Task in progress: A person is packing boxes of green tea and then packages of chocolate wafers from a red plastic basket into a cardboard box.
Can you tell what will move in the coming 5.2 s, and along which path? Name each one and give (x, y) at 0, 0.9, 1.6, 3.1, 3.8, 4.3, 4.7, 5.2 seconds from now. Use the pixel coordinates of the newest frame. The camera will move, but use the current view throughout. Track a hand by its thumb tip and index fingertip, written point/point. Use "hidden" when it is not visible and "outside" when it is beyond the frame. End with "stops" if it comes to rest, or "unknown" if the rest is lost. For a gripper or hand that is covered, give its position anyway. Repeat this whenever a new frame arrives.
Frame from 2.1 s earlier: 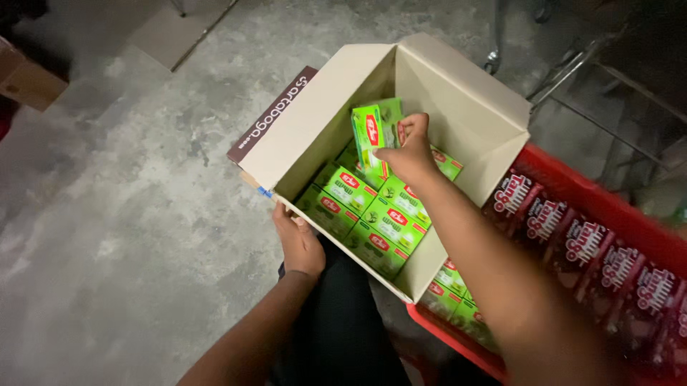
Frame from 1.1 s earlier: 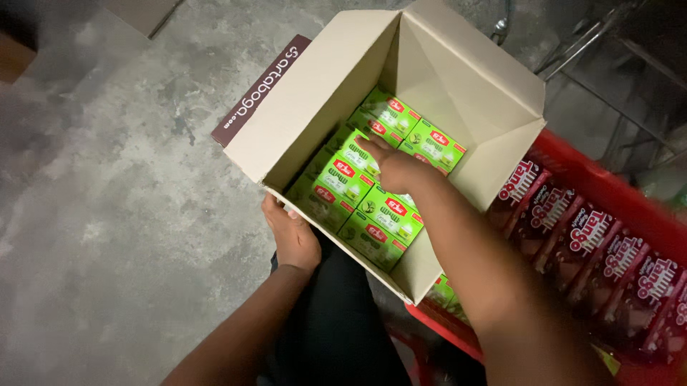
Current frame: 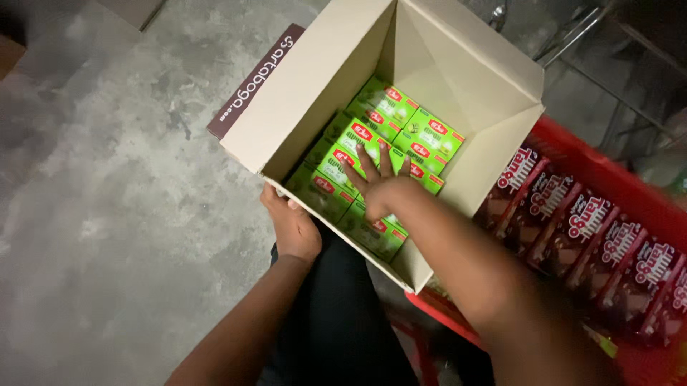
green tea box: hidden outside (636, 383) (590, 349) (603, 353) (578, 337) (604, 351) (629, 385)
open cardboard box: (384, 145) (350, 113) stops
left hand: (285, 195)/(264, 163) (309, 242)/(282, 229) (474, 328)/(469, 309) (475, 322)/(466, 311) (474, 321)/(466, 315) (471, 321)/(464, 316) (474, 323)/(468, 315) (481, 328)/(474, 315)
right hand: (372, 213)/(346, 164) outside/(525, 382) outside/(623, 366) (589, 356)/(577, 316) (579, 332)/(580, 319) (551, 330)/(567, 314) (581, 365)/(572, 335) outside/(622, 352)

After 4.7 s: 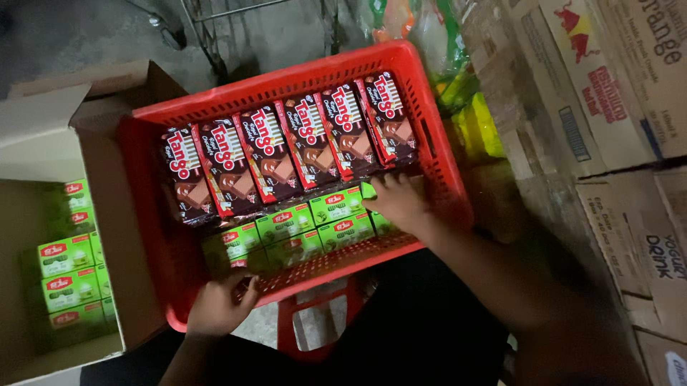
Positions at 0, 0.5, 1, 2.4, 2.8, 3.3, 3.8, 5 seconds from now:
green tea box: (380, 192) (336, 229) (212, 243) (106, 217) (114, 213) stops
green tea box: hidden hidden hidden hidden hidden hidden (336, 236) (384, 200)
open cardboard box: (67, 225) (67, 225) (67, 225) (124, 223) (127, 224) (113, 224) (61, 235) (75, 224)
left hand: (256, 285)/(256, 281) (259, 286)/(253, 279) (51, 371)/outside (57, 358)/outside (60, 355)/outside (51, 358)/outside (40, 373)/outside (273, 277)/(269, 286)
right hand: (384, 213)/(363, 200) (348, 249)/(318, 212) (236, 256)/(233, 201) (121, 214)/(92, 217) (130, 211)/(108, 216) (16, 257)/(11, 259) (289, 288)/(281, 293) (407, 215)/(375, 191)

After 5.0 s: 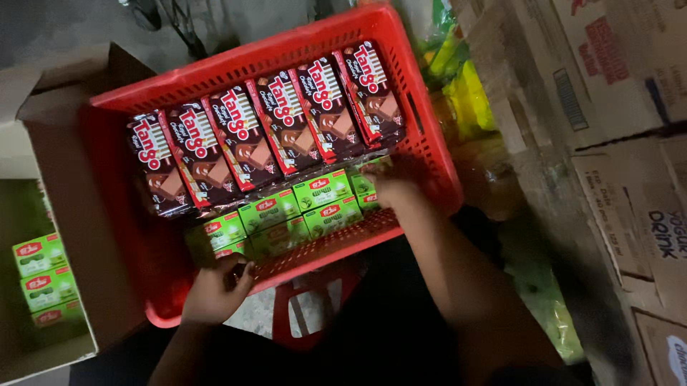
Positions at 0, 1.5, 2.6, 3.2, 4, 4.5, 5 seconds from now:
green tea box: (370, 182) (210, 265) outside (3, 225) (30, 220) stops
open cardboard box: (54, 220) (54, 220) (96, 219) (89, 222) (88, 222) (74, 224) (28, 230)
left hand: (252, 268)/(250, 277) (44, 375)/outside (60, 345)/outside (42, 356)/outside (53, 351)/outside (59, 349)/outside (161, 354)/(153, 353)
right hand: (395, 197)/(362, 173) (234, 280)/(239, 259) outside (28, 238)/outside (28, 262)/(12, 252) (115, 290)/(103, 301) (349, 246)/(338, 246)

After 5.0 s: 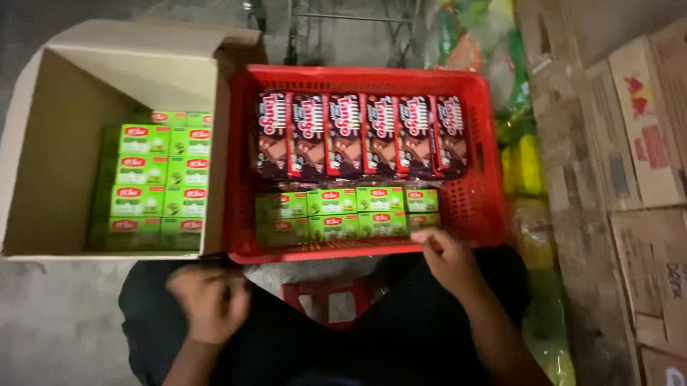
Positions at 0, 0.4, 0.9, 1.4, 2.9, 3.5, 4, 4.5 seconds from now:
green tea box: (423, 202) (423, 202) (429, 206) (423, 207) (353, 225) (196, 104) (174, 102) (207, 110)
open cardboard box: (123, 148) (123, 148) (123, 148) (123, 148) (123, 148) (159, 165) (178, 164) (177, 165)
left hand: (237, 281)/(233, 277) (325, 241)/(313, 249) (322, 236)/(316, 245) (324, 238)/(313, 248) (265, 261)/(264, 254) (100, 253)/(30, 256) (111, 250)/(37, 254) (106, 250)/(34, 252)
right hand: (423, 240)/(412, 238) (411, 220)/(399, 210) (416, 229)/(407, 216) (404, 221)/(400, 212) (371, 245)/(370, 213) (191, 142)/(180, 73) (182, 120)/(152, 86) (210, 118)/(192, 101)

